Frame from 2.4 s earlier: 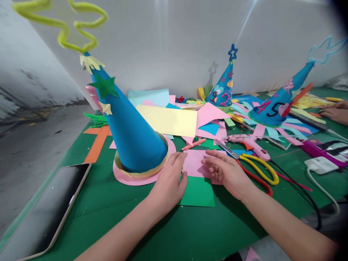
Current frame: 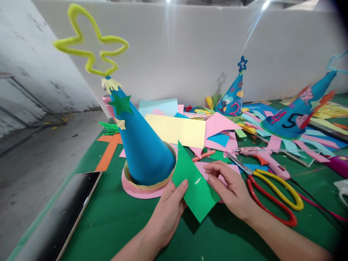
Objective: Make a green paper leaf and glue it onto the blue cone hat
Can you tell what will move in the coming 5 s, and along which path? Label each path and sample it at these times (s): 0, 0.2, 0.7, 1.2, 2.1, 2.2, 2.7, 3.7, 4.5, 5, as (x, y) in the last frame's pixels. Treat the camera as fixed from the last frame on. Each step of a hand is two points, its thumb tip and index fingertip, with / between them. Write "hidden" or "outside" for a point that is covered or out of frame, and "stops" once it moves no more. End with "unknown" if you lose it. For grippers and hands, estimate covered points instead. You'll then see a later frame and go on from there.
green paper piece: (194, 186) (189, 180) (188, 175) (185, 175) (185, 175) (184, 174) (182, 174) (186, 177) (184, 183) (185, 183)
left hand: (191, 179)/(195, 173) (186, 176)/(191, 178) (192, 183)/(197, 173) (190, 183)/(194, 172) (194, 185)/(199, 187) (192, 182)/(198, 186) (190, 179)/(199, 177) (195, 185)/(202, 180) (205, 195)/(207, 194) (202, 192)/(207, 195)
right hand: (212, 180)/(205, 174) (212, 207)/(198, 197) (206, 183)/(209, 183) (205, 180)/(210, 180) (205, 188)/(209, 189) (205, 192)/(207, 191) (208, 189)/(207, 185) (204, 182)/(209, 187) (206, 183)/(214, 189) (206, 180)/(214, 189)

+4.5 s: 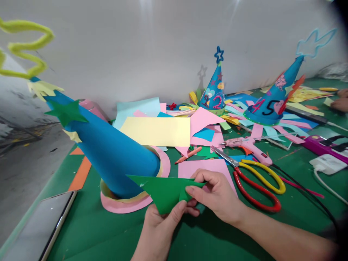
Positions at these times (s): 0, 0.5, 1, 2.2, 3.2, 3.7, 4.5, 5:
green paper piece: (166, 191) (167, 191) (167, 194) (163, 191) (163, 192) (171, 203) (154, 197) (162, 187)
left hand: (189, 200)/(192, 198) (186, 198)/(191, 200) (184, 203)/(189, 200) (183, 197)/(185, 199) (185, 200)/(187, 212) (181, 204)/(180, 203) (177, 200)/(178, 208) (182, 194)/(182, 200)
right hand: (188, 188)/(198, 193) (188, 184)/(198, 192) (188, 187)/(199, 195) (184, 192)/(193, 197) (188, 194)/(196, 201) (196, 193)/(192, 193) (194, 187)/(190, 188) (191, 179)/(193, 191)

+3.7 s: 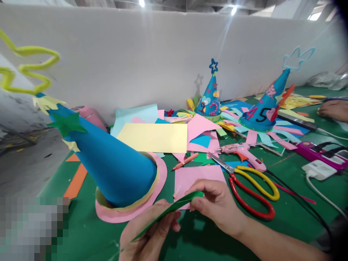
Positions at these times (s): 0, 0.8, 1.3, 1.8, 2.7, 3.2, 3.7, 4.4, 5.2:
green paper piece: (166, 212) (150, 206) (158, 195) (159, 206) (180, 235) (180, 238) (182, 215) (185, 222) (185, 240)
left hand: (176, 213)/(175, 212) (172, 208)/(174, 217) (177, 203)/(177, 209) (176, 242)/(185, 230) (186, 217)/(178, 227) (182, 217)/(174, 234) (178, 215)/(178, 236) (181, 216)/(174, 242) (186, 217)/(173, 237)
right hand: (191, 201)/(187, 201) (189, 196)/(185, 196) (187, 187)/(189, 199) (187, 199)/(189, 209) (185, 201)/(194, 207) (182, 205)/(192, 211) (189, 200)/(185, 204) (190, 194)/(189, 206) (192, 181)/(186, 195)

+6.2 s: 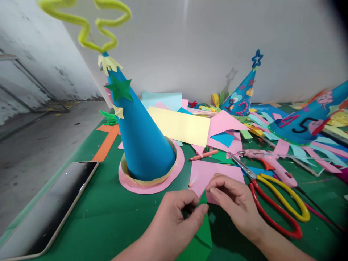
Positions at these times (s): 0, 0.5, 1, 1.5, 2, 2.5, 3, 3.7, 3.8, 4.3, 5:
green paper piece: (201, 235) (199, 240) (202, 247) (194, 242) (198, 243) (197, 248) (198, 250) (199, 243) (198, 243) (194, 243) (189, 237)
left hand: (204, 205)/(193, 219) (203, 210)/(192, 224) (206, 219)/(194, 228) (208, 203)/(193, 216) (213, 211)/(195, 221) (206, 222)/(203, 238) (207, 221)/(203, 243) (206, 220)/(199, 238) (207, 218)/(199, 238) (207, 202)/(192, 217) (203, 191)/(190, 206)
right hand: (210, 188)/(209, 196) (206, 193)/(209, 203) (208, 180)/(212, 193) (199, 190)/(208, 203) (211, 177)/(205, 188) (209, 209)/(202, 209) (210, 207)/(203, 217) (212, 204)/(205, 217) (210, 202)/(205, 215) (211, 179)/(211, 189) (208, 178)/(213, 193)

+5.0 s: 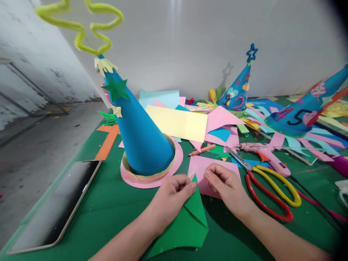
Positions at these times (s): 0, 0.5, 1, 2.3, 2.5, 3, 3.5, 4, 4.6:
green paper piece: (188, 223) (190, 216) (191, 225) (193, 225) (195, 227) (190, 217) (184, 224) (197, 159) (187, 167)
left hand: (200, 183)/(188, 196) (190, 171)/(186, 188) (199, 178)/(192, 190) (198, 177)/(186, 191) (198, 177)/(188, 191) (185, 166)/(174, 179) (200, 178)/(185, 195) (204, 185)/(201, 176) (202, 182)/(198, 187)
right hand: (205, 171)/(210, 184) (195, 186)/(207, 196) (194, 190)/(205, 202) (194, 193)/(212, 204) (194, 188)/(211, 201) (198, 193)/(220, 206) (193, 200)/(203, 206) (211, 166)/(214, 175) (201, 179)/(201, 192)

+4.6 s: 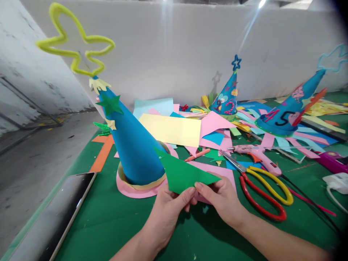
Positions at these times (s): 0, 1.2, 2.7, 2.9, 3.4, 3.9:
green paper piece: (182, 174) (180, 176) (183, 169) (185, 168) (186, 164) (187, 159)
left hand: (197, 188)/(194, 192) (193, 187)/(191, 209) (190, 179)/(192, 195) (184, 175)/(189, 192) (190, 182)/(188, 201) (189, 171)/(187, 191)
right hand: (196, 184)/(196, 198) (196, 181)/(204, 192) (195, 187)/(206, 198) (198, 185)/(207, 198) (195, 187)/(195, 198) (194, 184)/(194, 196)

